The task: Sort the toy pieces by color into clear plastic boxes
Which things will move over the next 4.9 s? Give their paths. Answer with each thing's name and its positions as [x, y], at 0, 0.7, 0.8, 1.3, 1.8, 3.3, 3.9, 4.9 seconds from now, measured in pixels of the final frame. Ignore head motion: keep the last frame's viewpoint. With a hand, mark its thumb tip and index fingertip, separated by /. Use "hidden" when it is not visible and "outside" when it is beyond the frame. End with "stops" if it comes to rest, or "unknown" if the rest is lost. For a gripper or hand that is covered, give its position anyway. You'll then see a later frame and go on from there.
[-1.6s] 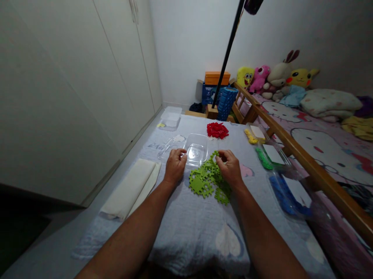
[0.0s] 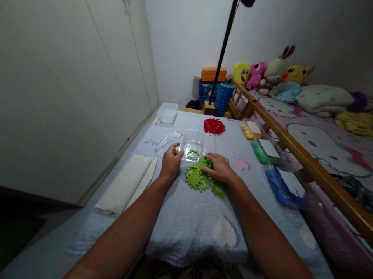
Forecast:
clear square plastic box: [193, 146] [194, 147] [194, 147] [193, 148] [193, 148] [192, 152] [192, 154] [193, 156]
green square-holed gear: hidden hidden hidden [193, 173] [200, 174] [194, 162] [194, 165] hidden
large solid green gear: [196, 178] [194, 176] [194, 176] [204, 180] hidden hidden [219, 176] [193, 163]
right hand: [203, 168]/[204, 157] [190, 184]/[189, 176] [190, 186]/[188, 178] [202, 181]/[197, 173] [206, 178]/[202, 177] [198, 158]/[197, 158] [222, 181]/[219, 170] [191, 168]/[192, 159]

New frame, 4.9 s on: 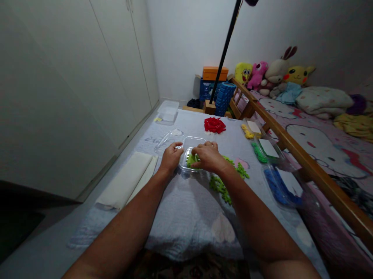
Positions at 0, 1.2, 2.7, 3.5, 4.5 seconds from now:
green square-holed gear: hidden hidden hidden [226, 161] [217, 150]
right hand: [191, 166]/[193, 157] [217, 161]/[217, 155] [218, 150]/[214, 149] [223, 160]/[221, 156] [223, 151]/[222, 151]

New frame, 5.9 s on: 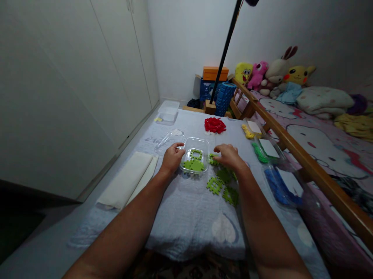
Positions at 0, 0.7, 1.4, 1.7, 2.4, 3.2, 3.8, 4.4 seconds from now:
small green gear: [214, 160] [216, 156] [195, 154] [194, 155] [198, 154] [198, 154] hidden hidden
small green gear: [222, 161] [222, 161] [222, 161] [222, 161] [222, 161] [219, 150] [195, 151] [193, 154]
right hand: [215, 157]/[214, 152] [218, 159]/[218, 151] [197, 155]/[197, 153] [199, 155]/[197, 154] [215, 150]/[212, 146] [219, 154]/[220, 148] [198, 153]/[198, 149] [198, 151]/[196, 151]

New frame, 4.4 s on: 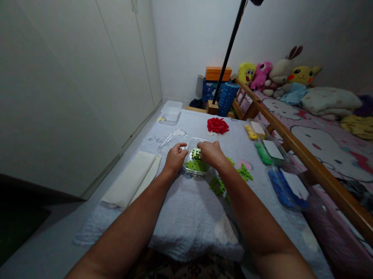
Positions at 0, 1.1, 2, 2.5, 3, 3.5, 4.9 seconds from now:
small green toothed piece: hidden [226, 160] [224, 153] [198, 150] stops
small green gear: hidden hidden [220, 162] [220, 162] [220, 162] [220, 162] [193, 161]
right hand: [201, 151]/[198, 151] [225, 165]/[225, 159] [223, 158]/[223, 152] [200, 152]/[200, 146] [201, 148]/[201, 143] [221, 153]/[220, 149] [191, 167]/[189, 166]

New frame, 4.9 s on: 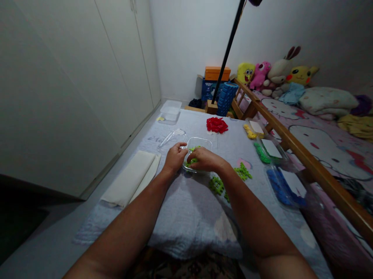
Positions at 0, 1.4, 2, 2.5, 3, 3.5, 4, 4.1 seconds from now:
green perforated gear: [217, 185] [217, 185] [217, 185] [215, 179] [216, 163] [214, 162] [217, 151] [206, 157]
right hand: [191, 166]/[188, 165] [219, 166]/[217, 164] [213, 179]/[215, 163] [211, 183]/[212, 172] [212, 166]/[214, 158] [211, 167]/[212, 159] [215, 157]/[213, 147] [207, 161]/[202, 151]

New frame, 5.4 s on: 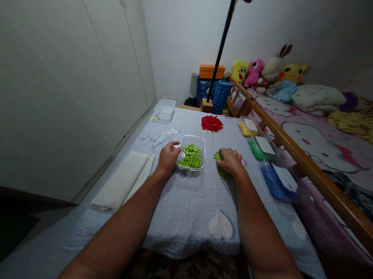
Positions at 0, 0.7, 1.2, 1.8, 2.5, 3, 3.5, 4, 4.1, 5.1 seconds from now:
solid green gear: [219, 157] [196, 150] [187, 150] stops
green perforated gear: [224, 172] [224, 172] [224, 172] [224, 172] [216, 162] [213, 163] [217, 153] [197, 146] [197, 149] [195, 152]
green toothed toy piece: [240, 169] [240, 169] [240, 169] [240, 169] [240, 169] [240, 169] [240, 169] [240, 169] [240, 169] [231, 165]
right hand: [219, 160]/[219, 154] [194, 154]/[193, 149] [187, 152]/[187, 147] [220, 156]/[219, 151] [213, 164]/[210, 157] [214, 166]/[212, 161] [216, 159]/[216, 152] [197, 150]/[196, 144] [197, 151]/[196, 145] [228, 168]/[228, 160]

